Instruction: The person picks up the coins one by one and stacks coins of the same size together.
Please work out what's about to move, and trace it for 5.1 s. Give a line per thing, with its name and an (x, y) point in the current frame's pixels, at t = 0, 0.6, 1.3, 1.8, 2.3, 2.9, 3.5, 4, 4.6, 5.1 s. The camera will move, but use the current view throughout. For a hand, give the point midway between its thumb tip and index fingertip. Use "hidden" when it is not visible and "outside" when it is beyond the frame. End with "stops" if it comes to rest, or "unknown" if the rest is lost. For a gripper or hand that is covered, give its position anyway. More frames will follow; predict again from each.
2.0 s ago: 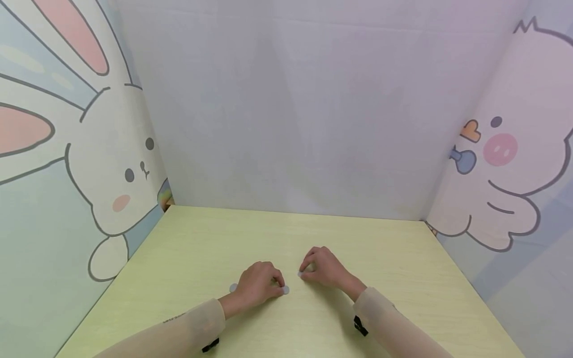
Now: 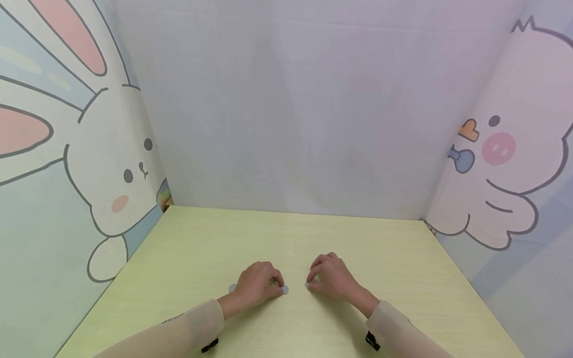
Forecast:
left hand: (284, 294) (284, 295) (284, 295) (284, 295) (284, 295) (284, 295) (284, 296) (282, 295) (288, 290) (303, 290)

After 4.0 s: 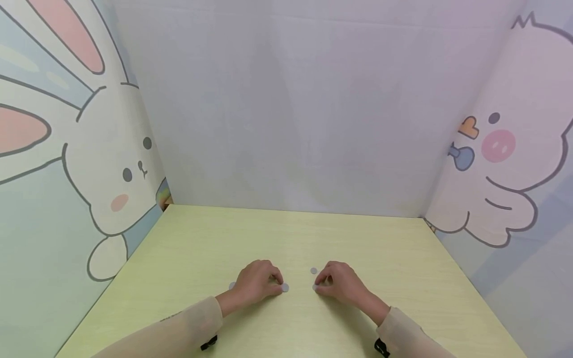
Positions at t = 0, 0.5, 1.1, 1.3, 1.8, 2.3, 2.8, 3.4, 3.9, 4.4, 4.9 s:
left hand: (281, 292) (287, 288) (302, 288) (305, 289) (311, 290) (312, 291) stops
right hand: (316, 292) (316, 292) (316, 292) (316, 292) (316, 292) (317, 293) (316, 293) (317, 293) (326, 285) (325, 278) (319, 273)

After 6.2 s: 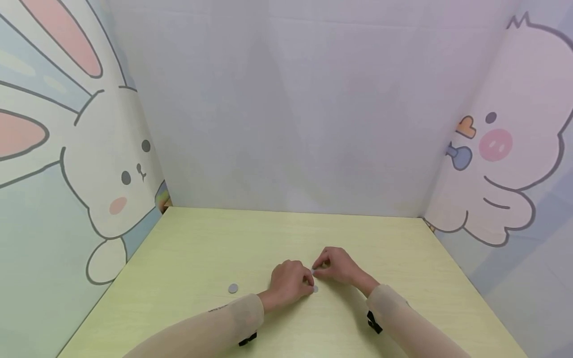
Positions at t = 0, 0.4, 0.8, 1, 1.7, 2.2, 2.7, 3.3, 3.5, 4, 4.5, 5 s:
small silver coin: (313, 271) (315, 272) (319, 275) (320, 277) (320, 285) (317, 287) stops
right hand: (315, 275) (316, 276) (321, 279) (322, 280) (323, 288) (321, 291) stops

